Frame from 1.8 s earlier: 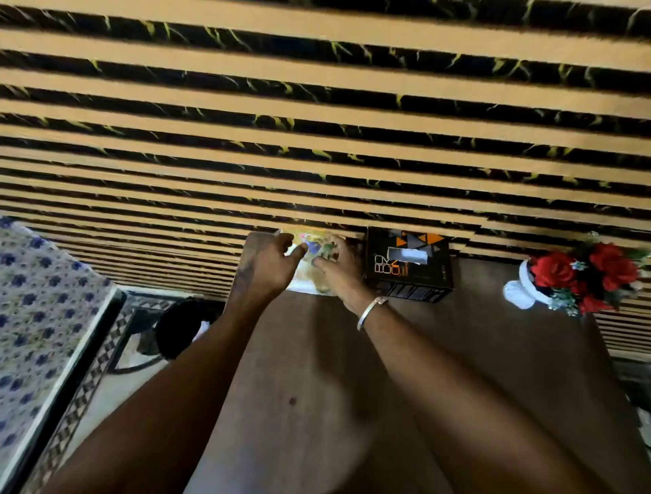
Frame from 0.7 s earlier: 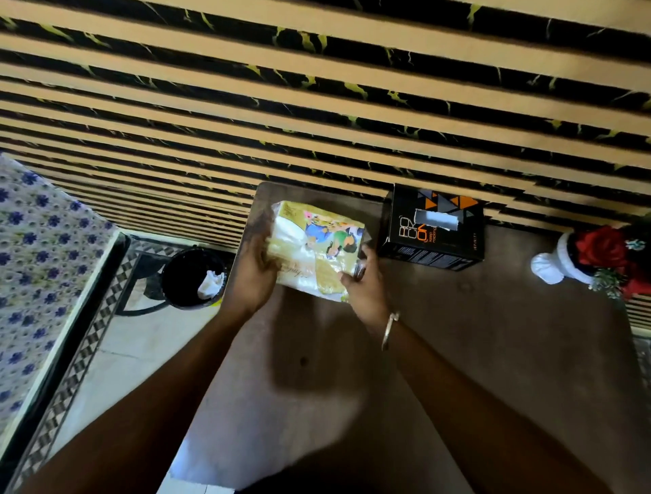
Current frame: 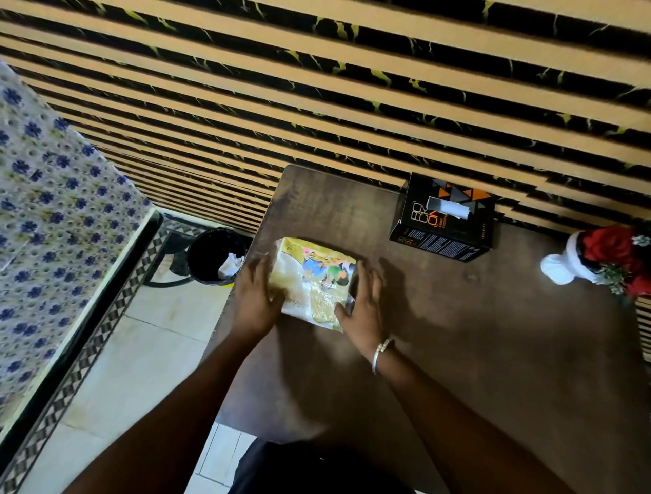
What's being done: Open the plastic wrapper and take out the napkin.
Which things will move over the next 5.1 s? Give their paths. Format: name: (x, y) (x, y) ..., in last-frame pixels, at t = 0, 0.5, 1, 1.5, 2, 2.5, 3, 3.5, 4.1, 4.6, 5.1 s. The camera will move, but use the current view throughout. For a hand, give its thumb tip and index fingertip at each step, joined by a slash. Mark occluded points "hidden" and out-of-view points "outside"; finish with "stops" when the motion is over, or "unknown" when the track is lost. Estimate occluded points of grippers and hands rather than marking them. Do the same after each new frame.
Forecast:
clear plastic wrapper with yellow print: (312, 282) (307, 280) (306, 283) (308, 285) (312, 289) (312, 295) (312, 294) (311, 298) (304, 310) (301, 319) (303, 317)
stack of white napkins with orange border: (311, 283) (307, 282) (306, 284) (310, 285) (313, 289) (311, 296) (312, 294) (313, 297) (308, 301) stops
left hand: (282, 296)/(268, 260) (299, 290)/(298, 271) (299, 284)/(296, 283) (299, 292)/(306, 285) (309, 290)/(308, 288) (309, 297)/(305, 293) (308, 300)/(305, 295) (296, 312)/(298, 308) (270, 367)/(274, 359) (289, 384)/(286, 394) (291, 377)/(297, 382)
right hand: (335, 307)/(358, 265) (317, 294)/(317, 268) (321, 293)/(312, 269) (322, 293)/(312, 271) (326, 284)/(313, 274) (320, 301)/(321, 280) (324, 292)/(319, 272) (320, 311)/(320, 290) (298, 372)/(299, 362) (304, 374)/(302, 376) (306, 369)/(305, 372)

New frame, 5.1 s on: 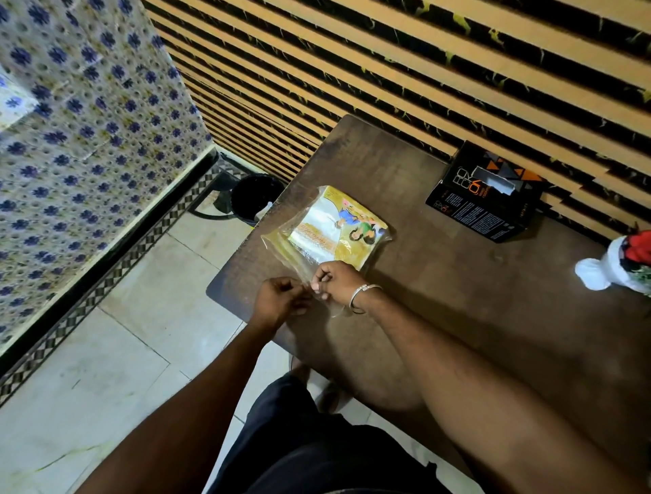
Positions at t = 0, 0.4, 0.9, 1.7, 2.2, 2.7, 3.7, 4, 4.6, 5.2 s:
clear plastic wrapper with yellow print: (328, 240) (325, 242) (321, 237) (324, 235) (319, 239) (320, 242) (328, 244) (331, 248) (334, 251) (359, 217)
stack of white napkins with orange border: (338, 229) (338, 229) (338, 229) (338, 229) (328, 233) (327, 236) (337, 240) (340, 245) (327, 252) (278, 215)
left hand: (303, 289)/(307, 294) (286, 293)/(291, 297) (292, 268)/(271, 259) (310, 267)/(312, 262) (307, 259)/(306, 259) (328, 245)/(319, 245) (337, 250)/(338, 244) (343, 254)/(336, 247) (321, 255)/(320, 245) (268, 231)/(263, 213)
right hand: (318, 286)/(317, 288) (332, 267)/(329, 265) (317, 269)/(319, 268) (303, 264)/(330, 262) (317, 222)/(325, 235) (345, 221)/(358, 222) (366, 227)/(367, 223) (370, 232)/(370, 226) (374, 243)/(376, 234) (404, 237)/(400, 229)

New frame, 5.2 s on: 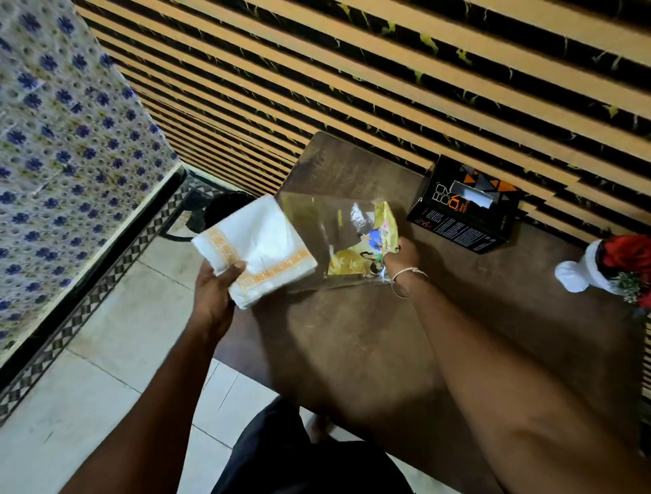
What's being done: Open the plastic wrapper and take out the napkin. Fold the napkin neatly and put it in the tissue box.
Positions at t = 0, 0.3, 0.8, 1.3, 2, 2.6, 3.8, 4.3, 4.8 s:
clear plastic wrapper with yellow print: (341, 240) (343, 209) (344, 211) (328, 203) stops
stack of white napkins with orange border: (256, 251) (225, 235) (240, 225) (315, 270) (326, 281) (329, 282) (324, 301) stops
left hand: (247, 270)/(240, 250) (219, 257)/(212, 234) (228, 249)/(230, 233) (297, 276)/(303, 260) (307, 292)/(312, 270) (305, 291)/(306, 276) (326, 311)/(320, 277) (322, 302)/(312, 267) (318, 295)/(299, 262)
right hand: (389, 259)/(384, 250) (384, 243)/(383, 232) (382, 233)/(387, 223) (344, 253)/(352, 241) (343, 290)/(350, 295) (347, 293)/(361, 306) (332, 319)/(348, 285) (335, 312)/(356, 278) (342, 302)/(367, 275)

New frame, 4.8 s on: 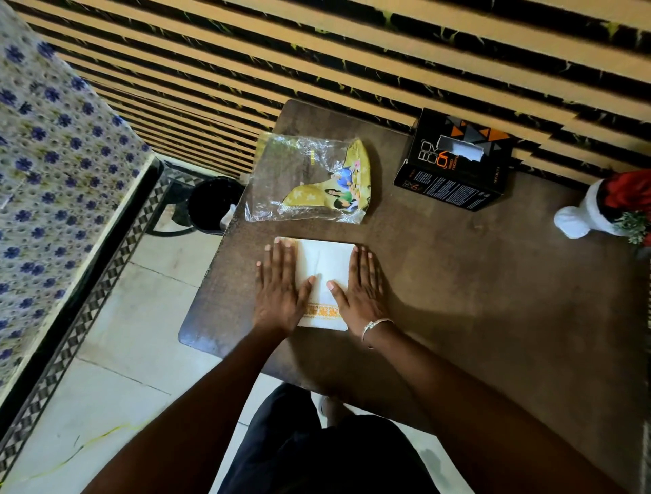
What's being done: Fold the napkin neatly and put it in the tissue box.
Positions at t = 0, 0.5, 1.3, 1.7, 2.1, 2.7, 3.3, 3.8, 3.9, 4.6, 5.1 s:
black tissue box with orange triangles: (455, 159) (455, 159) (455, 159) (459, 158) (457, 169) (465, 283) (472, 301) (466, 298) stops
left hand: (309, 277)/(284, 245) (285, 270)/(278, 266) (354, 205)/(338, 185) (434, 174)/(419, 153) (430, 192)/(422, 167) (425, 326)/(404, 275) (400, 331)/(390, 279) (407, 304)/(417, 279) (408, 306)/(415, 282) (360, 300)/(355, 300) (386, 308)/(393, 281)
right hand: (334, 281)/(357, 250) (336, 294)/(342, 285) (466, 222)/(505, 221) (481, 185)/(507, 185) (473, 206)/(485, 191) (468, 343)/(513, 321) (453, 336)/(528, 281) (431, 336)/(441, 243) (430, 334)/(439, 243) (439, 341)/(430, 259) (413, 292)/(413, 263)

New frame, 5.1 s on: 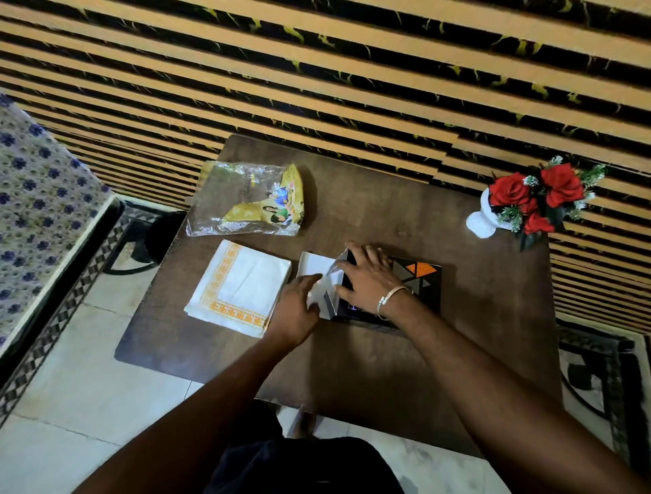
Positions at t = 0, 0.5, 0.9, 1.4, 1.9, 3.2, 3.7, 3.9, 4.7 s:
stack of white napkins with orange border: (239, 287) (239, 287) (239, 287) (239, 287) (241, 288) (250, 294) (236, 289) (238, 291) (307, 261)
left hand: (314, 305)/(321, 280) (332, 327)/(324, 320) (341, 324)/(318, 293) (236, 275)/(199, 256) (241, 285)/(222, 272) (234, 299)/(241, 280) (222, 296)/(231, 276) (224, 301)/(233, 278) (286, 273)/(290, 276)
right hand: (337, 287)/(338, 262) (336, 285)/(342, 245) (339, 330)/(352, 245) (344, 328)/(349, 247) (342, 324)/(350, 243) (342, 328)/(348, 247) (342, 327)/(348, 247) (343, 329)/(348, 247) (342, 328)/(354, 253)

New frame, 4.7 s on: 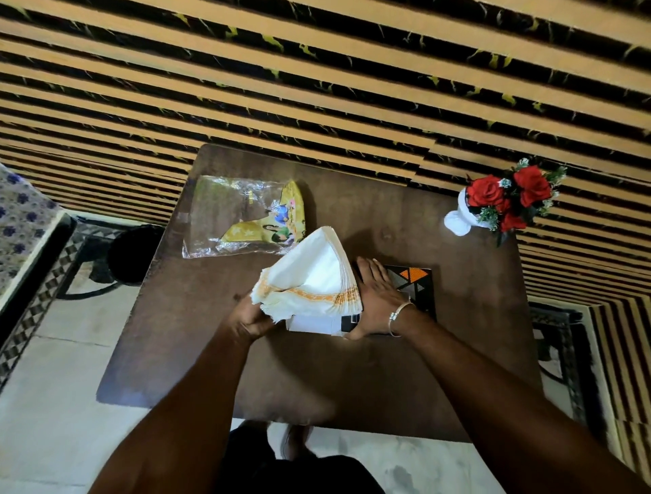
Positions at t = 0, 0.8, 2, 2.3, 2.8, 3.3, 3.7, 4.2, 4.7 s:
stack of white napkins with orange border: (308, 278) (310, 304) hidden hidden hidden hidden hidden hidden hidden
left hand: (281, 289)/(289, 293) (285, 296)/(298, 289) (351, 302)/(356, 291) (349, 300)/(348, 282) (309, 325)/(328, 310) (305, 324)/(320, 312) (328, 320)/(343, 306) (320, 328)/(330, 316) (282, 305)/(279, 289)
right hand: (343, 339)/(347, 262) (342, 343)/(348, 261) (332, 344)/(334, 260) (331, 342)/(333, 260) (331, 343)/(335, 259) (332, 346)/(336, 260) (342, 345)/(329, 263) (337, 342)/(326, 264) (319, 331)/(327, 275)

